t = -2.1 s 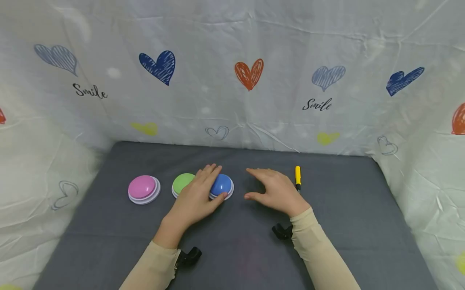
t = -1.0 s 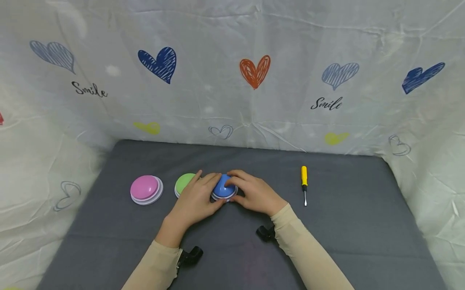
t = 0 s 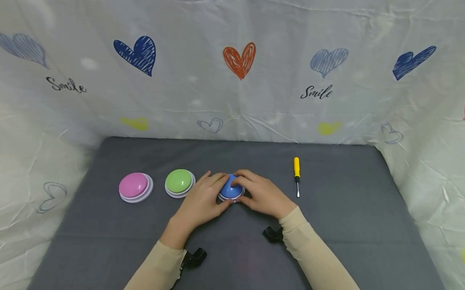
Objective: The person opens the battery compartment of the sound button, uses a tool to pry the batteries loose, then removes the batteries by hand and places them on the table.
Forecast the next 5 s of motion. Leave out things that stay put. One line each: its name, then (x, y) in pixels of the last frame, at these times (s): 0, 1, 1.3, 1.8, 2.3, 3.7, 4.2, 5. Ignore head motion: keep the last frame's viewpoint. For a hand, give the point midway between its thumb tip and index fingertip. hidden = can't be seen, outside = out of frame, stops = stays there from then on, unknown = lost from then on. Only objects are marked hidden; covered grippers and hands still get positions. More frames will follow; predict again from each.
blue sound button with white base: (232, 188) (243, 198) (243, 198) (242, 198) (242, 197) (246, 193) (244, 198) (248, 194)
left hand: (218, 187) (229, 198) (228, 199) (229, 198) (229, 196) (229, 193) (229, 196) (223, 191)
right hand: (221, 191) (231, 198) (231, 198) (231, 198) (230, 199) (237, 186) (235, 189) (232, 194)

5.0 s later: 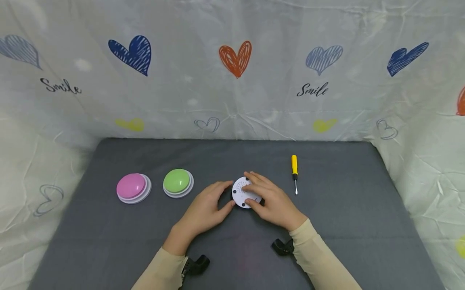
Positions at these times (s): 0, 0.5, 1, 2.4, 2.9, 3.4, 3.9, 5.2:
blue sound button with white base: (246, 193) (243, 198) stops
left hand: (221, 190) (227, 196) stops
right hand: (230, 193) (228, 196) (229, 202) (228, 206) (227, 208) (227, 208) (228, 208) (229, 200)

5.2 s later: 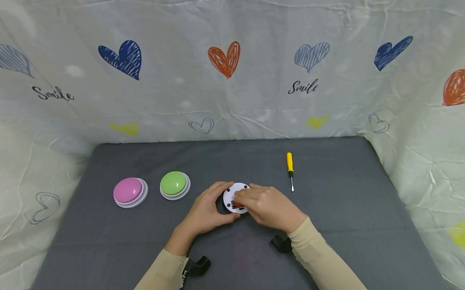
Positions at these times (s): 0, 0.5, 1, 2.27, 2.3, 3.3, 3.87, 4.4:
white battery cover: (238, 197) (246, 191) (252, 191) (338, 157) (338, 156) (348, 147) stops
right hand: (225, 200) (232, 198) (239, 198) (321, 159) (321, 158) (332, 149) (323, 141) (284, 146)

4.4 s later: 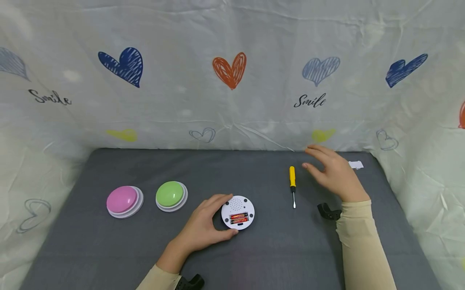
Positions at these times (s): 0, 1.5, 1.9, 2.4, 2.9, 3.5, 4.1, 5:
yellow-handled screwdriver: (293, 184) (295, 181) (289, 172) (274, 168) (255, 189) (252, 193) (256, 191) (262, 186)
right hand: (288, 159) (273, 175) (269, 165) (256, 163) (239, 185) (235, 190) (240, 187) (248, 179)

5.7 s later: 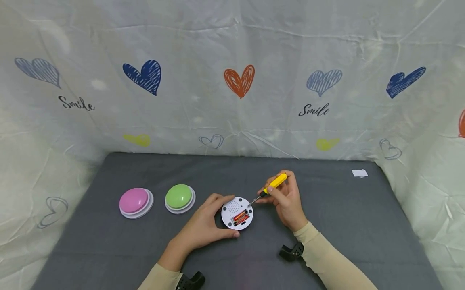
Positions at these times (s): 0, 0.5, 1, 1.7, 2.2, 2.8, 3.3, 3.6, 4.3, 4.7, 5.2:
yellow-handled screwdriver: (271, 187) (274, 187) (273, 187) (267, 193) (264, 198) (262, 196) (263, 192) (266, 191) (270, 189) (278, 177) (284, 182)
red and black battery: (242, 219) (246, 216) (243, 212) (239, 210) (239, 211) (236, 209) stops
right hand: (257, 181) (259, 180) (258, 180) (251, 188) (246, 194) (246, 192) (251, 187) (253, 185) (254, 183) (262, 170) (267, 171)

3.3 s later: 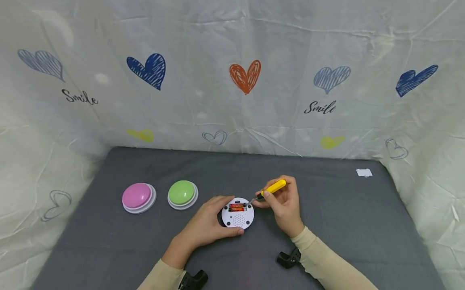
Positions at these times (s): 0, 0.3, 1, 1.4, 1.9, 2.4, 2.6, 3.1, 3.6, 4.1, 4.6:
yellow-handled screwdriver: (268, 191) (271, 189) (275, 188) (284, 175) (289, 181) (288, 188) stops
red and black battery: (237, 205) (237, 206) (238, 205) (239, 205) (239, 206) (240, 205) (240, 205) (243, 204) (246, 207) (246, 209) (244, 211)
left hand: (227, 210) (227, 210) (227, 210) (227, 210) (227, 210) (228, 209) (227, 208) (224, 206) (217, 202) (222, 204) (224, 206)
right hand: (254, 185) (256, 183) (258, 181) (266, 168) (270, 168) (269, 177) (268, 178) (263, 174) (241, 207) (232, 217) (227, 216)

